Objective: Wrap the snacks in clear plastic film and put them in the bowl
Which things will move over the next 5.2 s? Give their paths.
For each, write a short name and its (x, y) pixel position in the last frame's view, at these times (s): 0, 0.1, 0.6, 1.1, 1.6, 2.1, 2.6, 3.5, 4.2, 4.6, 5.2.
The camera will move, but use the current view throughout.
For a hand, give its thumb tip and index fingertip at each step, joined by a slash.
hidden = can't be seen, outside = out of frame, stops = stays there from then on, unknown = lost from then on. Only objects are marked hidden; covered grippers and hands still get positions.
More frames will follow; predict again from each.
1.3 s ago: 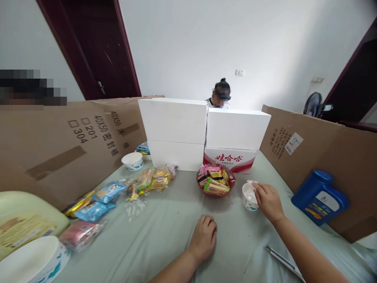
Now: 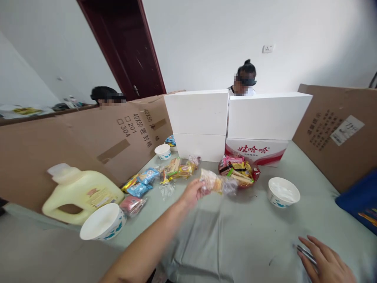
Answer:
yellow snack packet: (213, 183) (225, 206) (230, 225) (226, 222) (225, 222) (235, 226) (246, 235) (248, 236) (244, 218) (252, 166) (252, 167)
clear plastic film: (221, 185) (235, 209) (238, 230) (231, 223) (226, 223) (238, 229) (237, 233) (238, 221) (226, 222) (242, 237) (236, 243)
silver and white utility knife: (311, 259) (311, 259) (334, 274) (330, 269) (250, 232) (315, 256) stops
left hand: (206, 182)/(208, 181) (216, 201)/(218, 199) (251, 250)/(252, 231) (226, 225)/(228, 227) (223, 225)/(222, 219) (234, 229)/(237, 221) (198, 216)/(195, 215) (236, 231)/(238, 234) (233, 256)/(235, 225) (232, 259)/(236, 231) (224, 243)/(226, 221)
right hand: (305, 254)/(303, 240) (307, 256)/(306, 242) (305, 254)/(304, 249) (302, 253)/(300, 246) (235, 227)/(235, 229) (271, 246)/(274, 229) (273, 236)/(269, 231) (259, 227)/(253, 220) (252, 223)/(243, 207) (248, 166)/(247, 161) (254, 258)/(250, 244)

